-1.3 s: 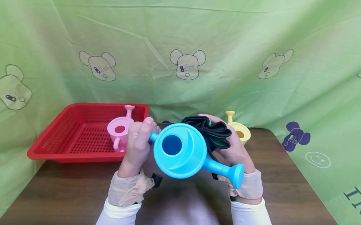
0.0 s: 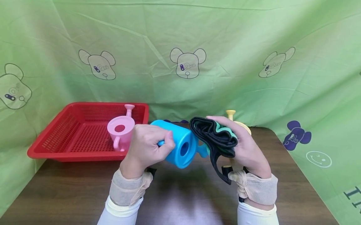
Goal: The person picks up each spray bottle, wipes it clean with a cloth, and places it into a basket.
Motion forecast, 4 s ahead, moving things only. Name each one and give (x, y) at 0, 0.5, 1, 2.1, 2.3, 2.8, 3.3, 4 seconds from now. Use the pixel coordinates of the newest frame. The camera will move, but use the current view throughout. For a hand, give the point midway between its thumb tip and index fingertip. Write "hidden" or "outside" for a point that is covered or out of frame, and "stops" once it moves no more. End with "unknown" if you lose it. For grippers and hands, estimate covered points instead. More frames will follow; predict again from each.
blue watering can: (179, 143) (183, 163) (190, 174) (188, 170) (186, 168) (183, 153) (172, 134) (167, 124)
green cloth with black trim: (215, 137) (219, 151) (215, 154) (209, 138) (208, 137) (212, 132) (210, 125) (210, 126)
left hand: (171, 143) (172, 153) (180, 161) (169, 155) (165, 152) (151, 137) (139, 126) (140, 113)
right hand: (215, 132) (218, 144) (212, 151) (209, 134) (207, 133) (204, 134) (210, 131) (203, 123)

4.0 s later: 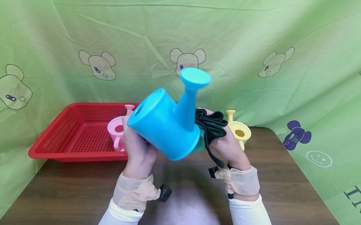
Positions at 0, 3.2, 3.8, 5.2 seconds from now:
blue watering can: (166, 124) hidden (145, 107) (164, 114)
green cloth with black trim: (210, 126) (180, 139) (183, 144) (200, 134)
right hand: (203, 123) (183, 131) (185, 133) (206, 123)

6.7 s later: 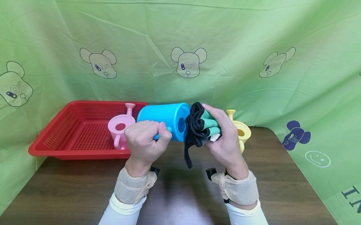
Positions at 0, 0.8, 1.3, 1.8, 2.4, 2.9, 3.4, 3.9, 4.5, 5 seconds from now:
blue watering can: (166, 120) (169, 125) (169, 127) (169, 126) (169, 126) (168, 125) (166, 125) (162, 123) (151, 119) (129, 114)
green cloth with black trim: (201, 126) (200, 127) (196, 130) (192, 133) (193, 136) (193, 139) (193, 140) (192, 140) (195, 137) (200, 132)
left hand: (163, 133) (168, 135) (169, 133) (164, 129) (164, 128) (162, 128) (158, 126) (152, 123) (136, 113) (106, 114)
right hand: (207, 118) (205, 119) (199, 122) (194, 126) (195, 130) (195, 131) (195, 133) (195, 133) (198, 130) (204, 126)

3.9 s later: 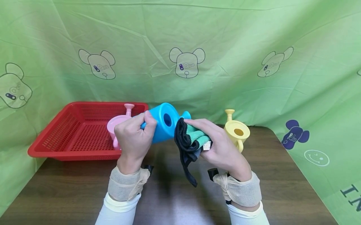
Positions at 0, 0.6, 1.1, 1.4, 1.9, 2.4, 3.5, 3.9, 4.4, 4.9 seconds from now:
blue watering can: (160, 123) (149, 119) (127, 115) (106, 114) (86, 117) (86, 122) (95, 132) stops
green cloth with black trim: (191, 140) (193, 137) (198, 132) stops
left hand: (150, 123) (134, 114) (105, 114) (84, 111) (68, 112) (74, 119) (84, 135) (88, 142) stops
right hand: (194, 133) (196, 130) (203, 126) stops

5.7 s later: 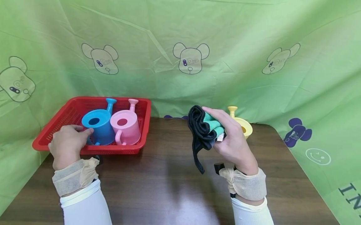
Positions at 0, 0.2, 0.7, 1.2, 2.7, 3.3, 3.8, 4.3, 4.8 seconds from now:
green cloth with black trim: (204, 128) (207, 127) (219, 123) (241, 118) (276, 117) (279, 117) (276, 117) stops
yellow watering can: (241, 129) (241, 129) (241, 129) (241, 129) (241, 129) (240, 131) (238, 132) (234, 133) (213, 119)
left hand: (88, 132) (89, 134) (89, 125) (157, 112) (246, 149) (247, 150) (239, 143) (227, 131) (199, 112)
right hand: (208, 122) (210, 121) (223, 116) (245, 111) (286, 106) (287, 105) (285, 105) (284, 104) (282, 105)

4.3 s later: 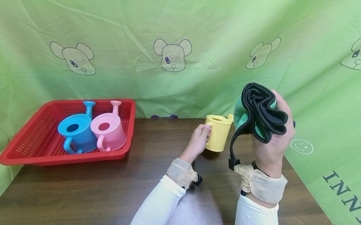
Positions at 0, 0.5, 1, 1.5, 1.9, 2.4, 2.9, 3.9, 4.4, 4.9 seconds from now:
green cloth with black trim: (259, 113) (258, 114) (252, 113) (219, 113) (217, 110) (209, 113) (200, 117) (198, 119) (196, 120) (194, 120)
yellow watering can: (218, 133) (195, 119) (177, 117) (162, 111) (158, 112) (159, 112) (158, 112) (161, 113) (160, 112) (158, 111)
left hand: (214, 129) (184, 112) (161, 110) (139, 107) (134, 108) (134, 109) (136, 109) (138, 109) (136, 109) (134, 109)
right hand: (267, 100) (265, 101) (258, 100) (224, 104) (220, 103) (210, 106) (202, 110) (200, 111) (197, 112) (196, 114)

